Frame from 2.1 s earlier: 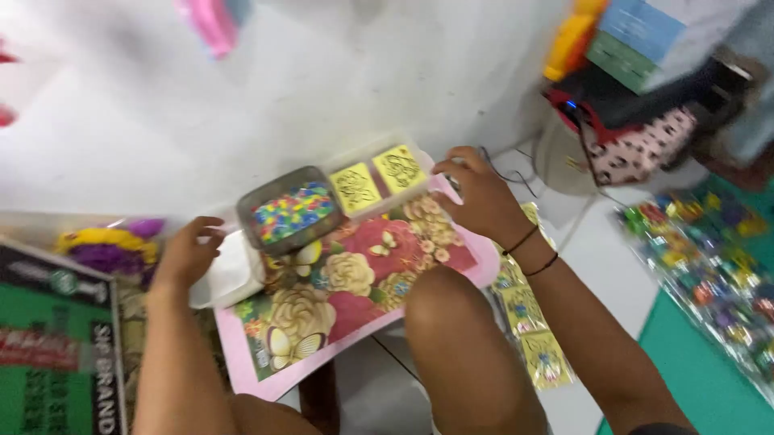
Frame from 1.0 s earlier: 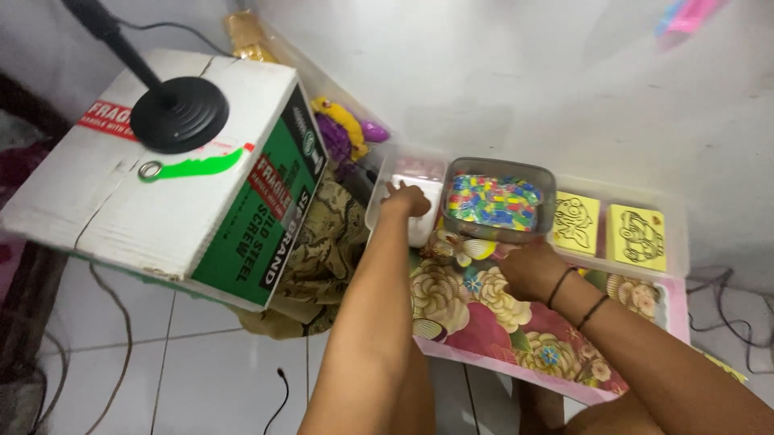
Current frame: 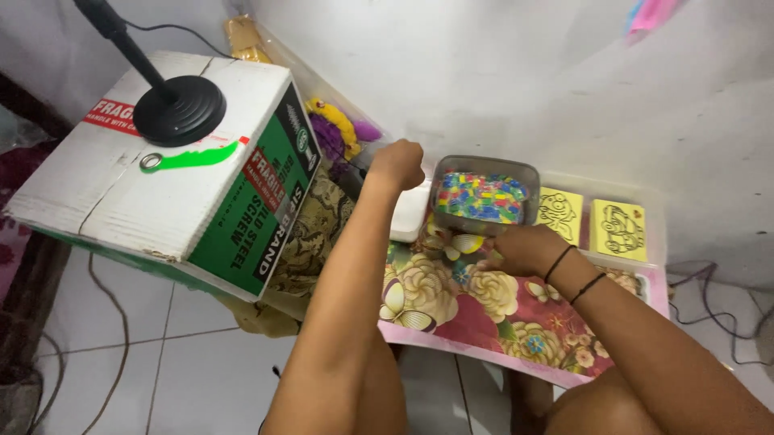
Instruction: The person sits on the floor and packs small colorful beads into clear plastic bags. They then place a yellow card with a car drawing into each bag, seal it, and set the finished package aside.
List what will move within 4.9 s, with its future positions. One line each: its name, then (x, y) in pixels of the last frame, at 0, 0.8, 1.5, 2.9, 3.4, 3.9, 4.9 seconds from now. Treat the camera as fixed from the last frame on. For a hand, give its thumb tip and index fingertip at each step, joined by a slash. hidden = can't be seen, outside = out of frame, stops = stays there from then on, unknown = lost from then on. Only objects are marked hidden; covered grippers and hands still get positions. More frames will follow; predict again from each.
clear plastic bag: (417, 184) (519, 237) (513, 223) (514, 221) (501, 221) stops
left hand: (410, 171)/(410, 169) (480, 242)/(487, 238) (499, 231)/(499, 225) (487, 227)/(488, 226) (465, 234)/(469, 226) (460, 223)/(463, 214) (455, 221)/(464, 209)
right hand: (483, 265)/(497, 254) (526, 223)/(526, 221) (530, 216)/(527, 216) (526, 224)/(511, 212) (537, 208)/(521, 208) (536, 204)/(517, 216) (526, 212)/(510, 228)

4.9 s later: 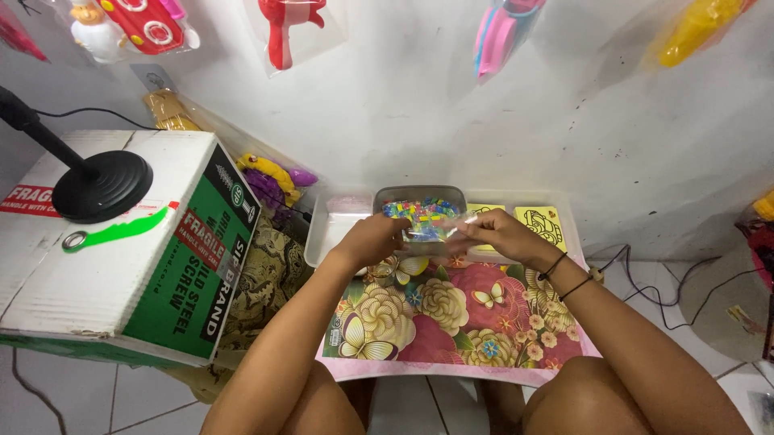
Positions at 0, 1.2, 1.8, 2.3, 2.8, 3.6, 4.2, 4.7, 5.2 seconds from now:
clear plastic bag: (435, 234) (445, 231) (445, 225) (446, 225) (449, 225) (445, 226) (440, 223) (444, 217) (443, 228)
yellow card with car drawing: (541, 226) (541, 226) (541, 226) (541, 226) (541, 226) (542, 224) (499, 201) (502, 195) (491, 193)
left hand: (400, 243)/(407, 231) (426, 240)/(439, 210) (430, 240)/(433, 210) (428, 242)/(430, 225) (433, 242)/(437, 224) (426, 244)/(432, 225) (427, 243)/(427, 224) (426, 238)/(428, 221) (430, 244)/(432, 222)
right hand: (455, 224)/(446, 241) (464, 229)/(450, 226) (465, 219)/(450, 223) (525, 215)/(521, 211) (520, 242)/(519, 239) (546, 233)/(542, 227) (518, 206)/(499, 197) (512, 201)/(526, 158) (508, 196)/(519, 162)

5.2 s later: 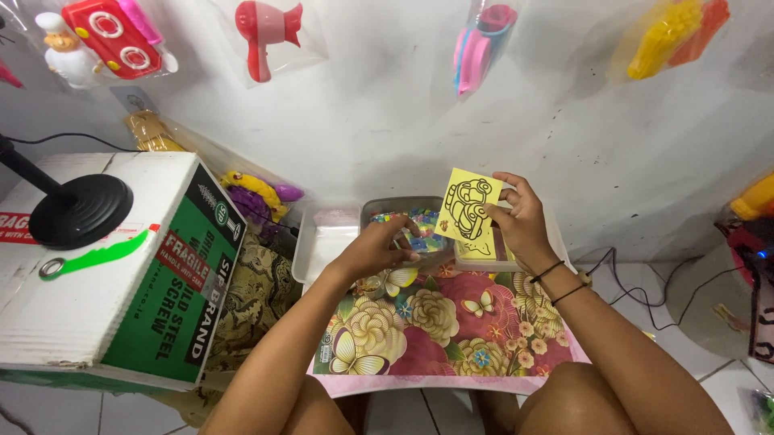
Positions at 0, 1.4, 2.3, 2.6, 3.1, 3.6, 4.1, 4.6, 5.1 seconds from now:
clear plastic bag: (426, 242) (427, 236) (427, 242) (426, 240) (422, 236) (419, 243) (420, 253) (424, 252) (439, 220)
yellow card with car drawing: (467, 207) (474, 212) (445, 218) (435, 229) (421, 244) (417, 249) (418, 259) (420, 255) (426, 225)
left hand: (414, 257)/(415, 236) (412, 260)/(415, 244) (415, 247)/(421, 237) (414, 242)/(413, 240) (418, 244)/(413, 240) (418, 240)/(412, 234) (423, 247)/(418, 237) (422, 245)/(417, 230) (410, 237)/(406, 216)
right hand: (487, 208)/(496, 174) (495, 200)/(499, 177) (472, 205)/(480, 195) (462, 217)/(459, 199) (447, 236)/(445, 216) (450, 235)/(441, 223) (442, 244)/(434, 229) (447, 243)/(440, 223) (465, 219)/(467, 202)

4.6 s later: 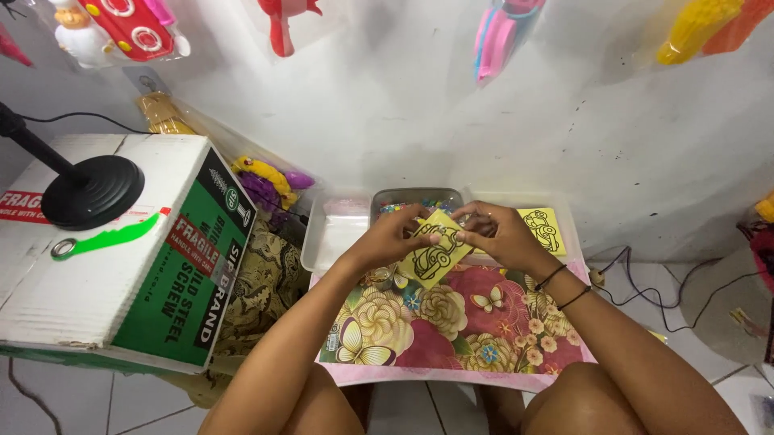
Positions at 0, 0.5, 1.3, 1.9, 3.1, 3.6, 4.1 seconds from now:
clear plastic bag: (437, 244) (453, 212) (460, 214) (461, 214) (427, 214) (401, 194) (405, 200)
yellow card with car drawing: (435, 248) (444, 216) (446, 218) (446, 218) (410, 214) (386, 200) (391, 205)
left hand: (435, 237)/(430, 222) (424, 229)/(419, 207) (427, 236)/(421, 244) (424, 240)/(422, 242) (388, 215)/(385, 228) (369, 207)/(366, 223) (374, 210)/(372, 228)
right hand: (461, 236)/(454, 216) (481, 212)/(483, 195) (474, 216)/(483, 222) (476, 217)/(487, 226) (481, 203)/(478, 218) (448, 258)/(442, 230) (433, 260)/(424, 231)

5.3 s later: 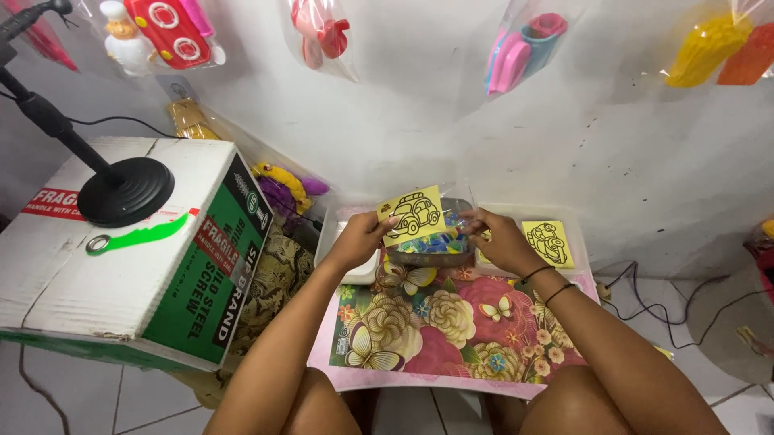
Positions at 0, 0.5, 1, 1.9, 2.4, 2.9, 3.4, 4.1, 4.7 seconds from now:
clear plastic bag: (426, 210) (427, 210) (427, 213) (456, 233) (458, 234) (458, 237) (462, 257) stops
yellow card with car drawing: (411, 215) (411, 215) (410, 217) (439, 236) (442, 237) (443, 240) (446, 257) stops
strip of colorful beads: (460, 225) (469, 222) (481, 216) (480, 221) (472, 224) (456, 232) (445, 251) (435, 241) (439, 241)
left hand: (394, 220)/(386, 236) (391, 219)/(384, 235) (394, 220)/(384, 238) (421, 239)/(415, 252) (423, 243)/(417, 255) (424, 243)/(417, 258) (424, 256)/(416, 271) stops
right hand: (472, 240)/(464, 219) (476, 237)/(468, 208) (485, 224)/(479, 210) (490, 221)/(495, 209) (481, 225)/(491, 215) (467, 232)/(470, 209) (469, 248)/(472, 252) (455, 245)/(456, 256) (458, 243)/(466, 248)

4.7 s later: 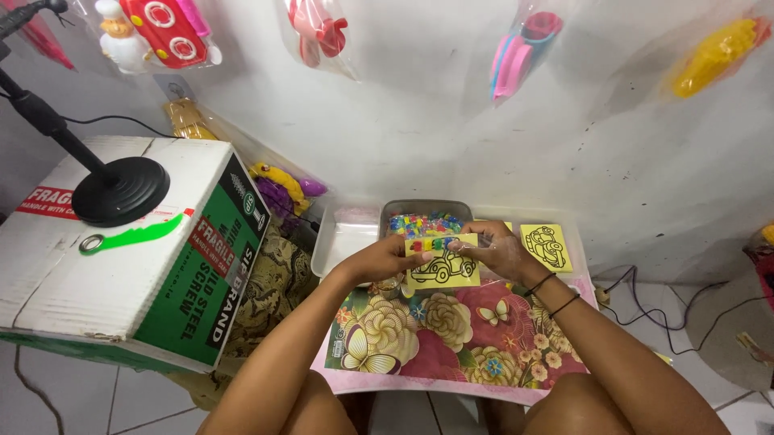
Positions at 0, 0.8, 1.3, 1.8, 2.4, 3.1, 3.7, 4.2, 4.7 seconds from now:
clear plastic bag: (457, 260) (457, 258) (450, 244) (451, 246) (452, 247) (462, 258) (448, 231) (441, 218) (440, 220)
yellow card with car drawing: (441, 261) (441, 259) (435, 247) (435, 248) (436, 249) (445, 260) (432, 235) (426, 223) (426, 225)
strip of colorful beads: (437, 244) (432, 243) (421, 229) (421, 231) (422, 232) (432, 241) (414, 219) (409, 209) (411, 211)
left hand: (419, 254)/(413, 271) (428, 261)/(419, 274) (420, 243)/(410, 263) (419, 242)/(409, 263) (419, 239)/(411, 261) (429, 251)/(411, 273) (417, 227)/(411, 249) (415, 219)/(393, 247) (414, 220)/(389, 249)
right hand: (456, 246)/(464, 251) (452, 250)/(455, 250) (459, 241)/(468, 248) (458, 245)/(471, 248) (455, 249)/(473, 253) (451, 245)/(451, 236) (487, 197)/(470, 221) (424, 273)/(419, 266) (391, 290)/(385, 275)

